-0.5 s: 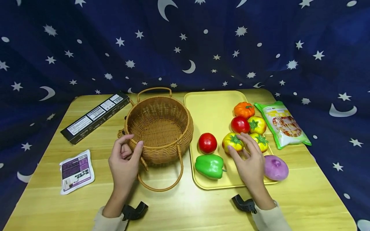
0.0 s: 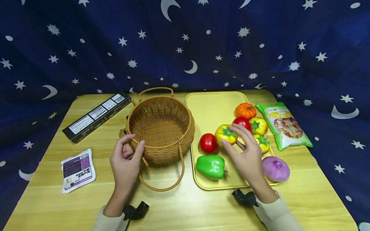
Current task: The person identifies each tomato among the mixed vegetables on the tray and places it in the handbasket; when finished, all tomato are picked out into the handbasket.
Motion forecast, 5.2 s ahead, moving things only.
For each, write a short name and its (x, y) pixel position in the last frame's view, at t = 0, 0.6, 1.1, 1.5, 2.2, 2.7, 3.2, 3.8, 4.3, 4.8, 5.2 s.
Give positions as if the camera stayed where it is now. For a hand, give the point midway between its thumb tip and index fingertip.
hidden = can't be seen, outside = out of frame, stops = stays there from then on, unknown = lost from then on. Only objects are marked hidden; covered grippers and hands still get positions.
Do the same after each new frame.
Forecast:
red and yellow tomato: (226, 135) (211, 123) (193, 104) (171, 96) (149, 107) (149, 124) (153, 128) (149, 142) stops
right hand: (230, 135) (214, 121) (195, 101) (171, 91) (149, 103) (145, 122) (150, 128) (153, 107) (210, 115) (241, 129) (226, 138)

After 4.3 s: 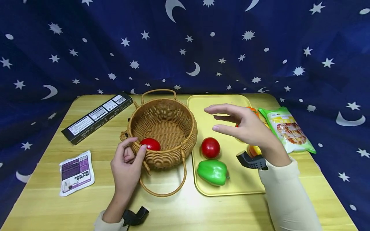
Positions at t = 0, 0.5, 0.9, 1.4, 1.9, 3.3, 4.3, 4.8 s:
red and yellow tomato: (210, 148) (210, 148) (210, 148) (212, 147) (211, 148) (216, 140) (204, 118) (181, 107)
right hand: (214, 119) (245, 134) (229, 142) (222, 146) (221, 148) (228, 141) (216, 116) (190, 101)

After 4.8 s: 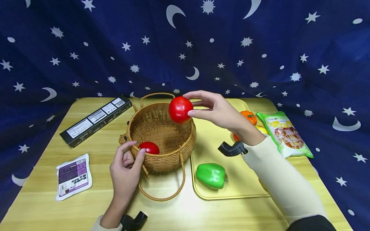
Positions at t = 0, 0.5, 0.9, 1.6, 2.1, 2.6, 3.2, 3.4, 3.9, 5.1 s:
red and yellow tomato: (181, 110) (160, 102) (149, 106) (150, 131) (152, 129) (160, 129) stops
right hand: (189, 105) (166, 96) (155, 100) (150, 126) (152, 124) (150, 121) (165, 119) (184, 122) (234, 126) (263, 142)

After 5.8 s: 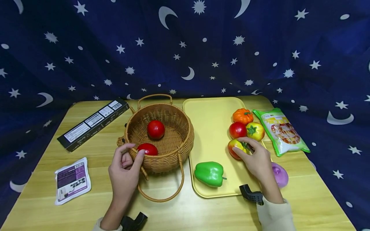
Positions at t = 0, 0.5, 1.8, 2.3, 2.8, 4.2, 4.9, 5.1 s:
red and yellow tomato: (238, 149) (238, 149) (231, 145) (223, 138) (214, 131) (169, 110) (156, 116) (152, 123)
right hand: (242, 145) (241, 145) (237, 140) (230, 134) (221, 126) (171, 104) (153, 112) (148, 119)

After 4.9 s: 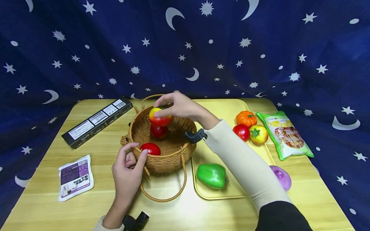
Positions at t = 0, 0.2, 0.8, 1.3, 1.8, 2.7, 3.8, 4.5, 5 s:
red and yellow tomato: (161, 116) (156, 123) (150, 131) (145, 135) stops
red and yellow tomato: (242, 133) (242, 133) (242, 133) (242, 133) (242, 133) (242, 133) (242, 133) (236, 129) (234, 130)
right hand: (157, 112) (152, 119) (145, 128) (146, 126) (174, 118) (243, 123) (249, 132) (240, 128) (238, 128)

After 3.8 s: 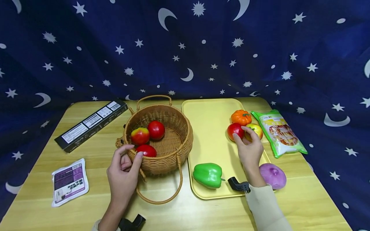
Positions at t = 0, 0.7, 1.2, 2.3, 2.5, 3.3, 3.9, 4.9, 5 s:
red and yellow tomato: (235, 132) (230, 128) (228, 129) (229, 128) (227, 126) (216, 117) (205, 110) (173, 111) (170, 114)
right hand: (244, 131) (235, 127) (233, 127) (234, 126) (233, 124) (223, 114) (212, 108) (178, 108) (174, 110)

